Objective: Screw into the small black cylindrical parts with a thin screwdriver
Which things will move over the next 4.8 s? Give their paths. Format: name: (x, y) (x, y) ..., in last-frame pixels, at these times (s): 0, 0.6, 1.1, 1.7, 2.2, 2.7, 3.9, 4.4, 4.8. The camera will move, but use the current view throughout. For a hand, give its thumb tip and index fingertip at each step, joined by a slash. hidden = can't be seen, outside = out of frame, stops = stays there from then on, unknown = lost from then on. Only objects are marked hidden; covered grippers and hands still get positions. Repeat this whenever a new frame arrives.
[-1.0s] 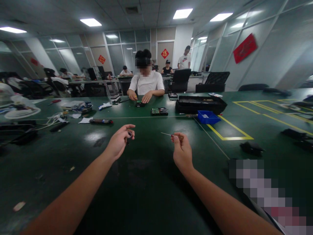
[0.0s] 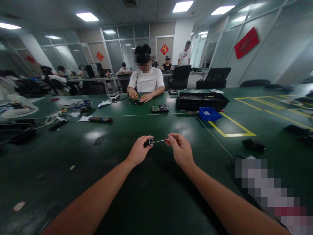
thin red-handled screwdriver: (165, 140) (165, 140) (165, 141) (165, 140) (182, 136) hidden (164, 136) (163, 135) (162, 138)
right hand: (170, 135)/(168, 136) (168, 136)/(166, 138) (169, 136)/(166, 141) (170, 136)/(168, 136) (184, 129)/(181, 126) (214, 151)/(238, 142) (169, 131)/(166, 133) (166, 129)/(163, 134) (164, 135)/(162, 138)

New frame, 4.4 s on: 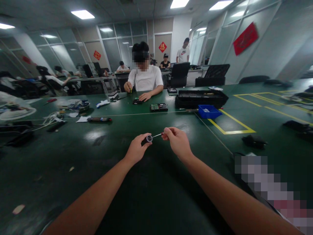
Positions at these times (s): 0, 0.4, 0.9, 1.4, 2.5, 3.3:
small black cylindrical part: (147, 140) (148, 140) (149, 141) (150, 140) (152, 145) (156, 145)
thin red-handled screwdriver: (162, 134) (162, 137) (165, 137) (167, 137) (167, 139) (170, 135)
left hand: (150, 143)/(152, 135) (151, 143)/(152, 136) (151, 144)/(153, 137) (152, 143)/(154, 136) (153, 148)/(156, 141) (159, 146)/(161, 144)
right hand: (165, 128)/(163, 133) (164, 134)/(162, 137) (168, 132)/(166, 132) (172, 130)/(170, 134) (168, 133)/(167, 137) (173, 130)/(170, 134)

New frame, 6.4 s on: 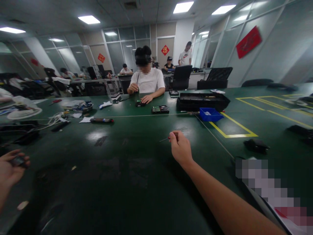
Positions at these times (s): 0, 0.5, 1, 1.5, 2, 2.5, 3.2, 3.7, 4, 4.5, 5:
small black cylindrical part: hidden hidden hidden (45, 151) (112, 137) (153, 146) (150, 144) stops
right hand: (171, 133)/(169, 136) (171, 133)/(169, 136) (171, 133)/(169, 136) (171, 133)/(169, 136) (171, 133)/(170, 136) (169, 132)/(169, 138) (168, 134)/(166, 137) (165, 134)/(167, 143) (166, 137)/(164, 137) (168, 135)/(165, 135) (169, 133)/(166, 137)

